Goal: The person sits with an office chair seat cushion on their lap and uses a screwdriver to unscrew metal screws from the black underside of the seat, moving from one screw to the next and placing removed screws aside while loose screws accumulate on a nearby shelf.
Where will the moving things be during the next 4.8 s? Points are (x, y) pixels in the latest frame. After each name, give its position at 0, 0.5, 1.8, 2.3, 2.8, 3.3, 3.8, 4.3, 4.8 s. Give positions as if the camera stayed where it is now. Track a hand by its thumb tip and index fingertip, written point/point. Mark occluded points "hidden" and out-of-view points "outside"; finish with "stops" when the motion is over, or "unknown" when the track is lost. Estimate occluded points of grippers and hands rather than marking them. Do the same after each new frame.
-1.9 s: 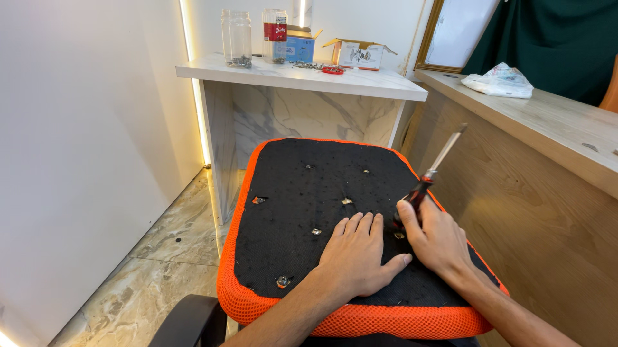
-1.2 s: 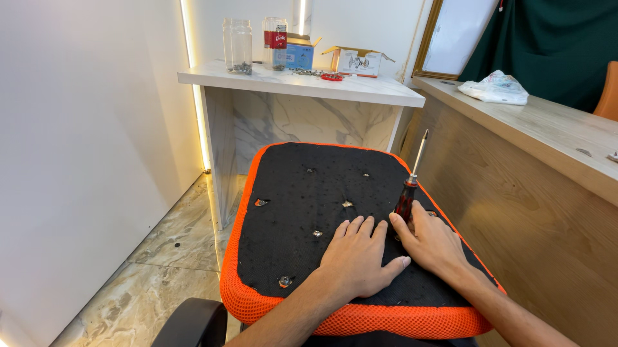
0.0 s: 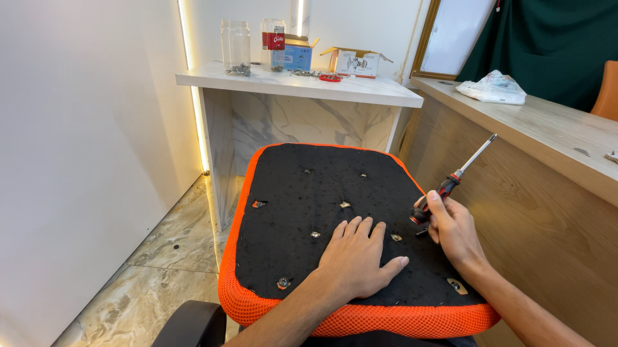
red and black screwdriver: (454, 178) (473, 184) (429, 193) (429, 194) (431, 195) (431, 194) (435, 196) (441, 187) (445, 188)
left hand: (403, 262)/(378, 224) (435, 246)/(430, 227) (407, 231)/(414, 225) (410, 231)/(409, 232) (421, 233)/(405, 228) (414, 230)/(397, 222) (415, 227)/(395, 240) (406, 242)/(397, 235) (402, 241)/(391, 226)
right hand: (438, 192)/(422, 211) (453, 190)/(441, 196) (450, 189)/(444, 189) (453, 189)/(446, 191) (456, 189)/(450, 194) (455, 189)/(449, 193) (461, 188)/(454, 194) (444, 191)/(451, 183) (462, 179)/(463, 170)

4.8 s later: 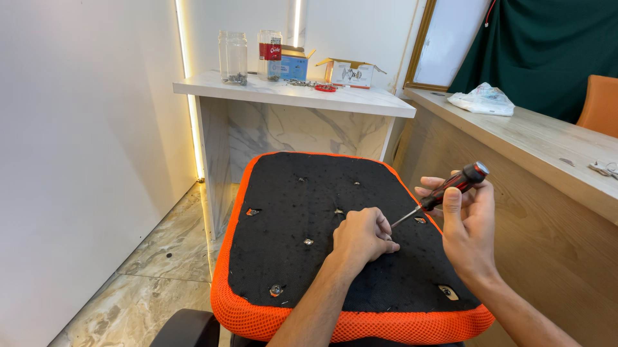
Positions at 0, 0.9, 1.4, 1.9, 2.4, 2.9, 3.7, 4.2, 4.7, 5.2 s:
red and black screwdriver: (436, 198) (434, 199) (433, 200) (423, 196) (404, 188) (399, 188) (407, 188) (404, 186) (401, 188) (410, 194)
right hand: (452, 189)/(454, 179) (431, 198)/(469, 156) (430, 200)/(465, 158) (413, 196)/(447, 150) (394, 189)/(417, 141) (389, 188)/(406, 140) (393, 186)/(418, 139) (392, 189)/(414, 137) (390, 192)/(410, 143) (399, 195)/(421, 149)

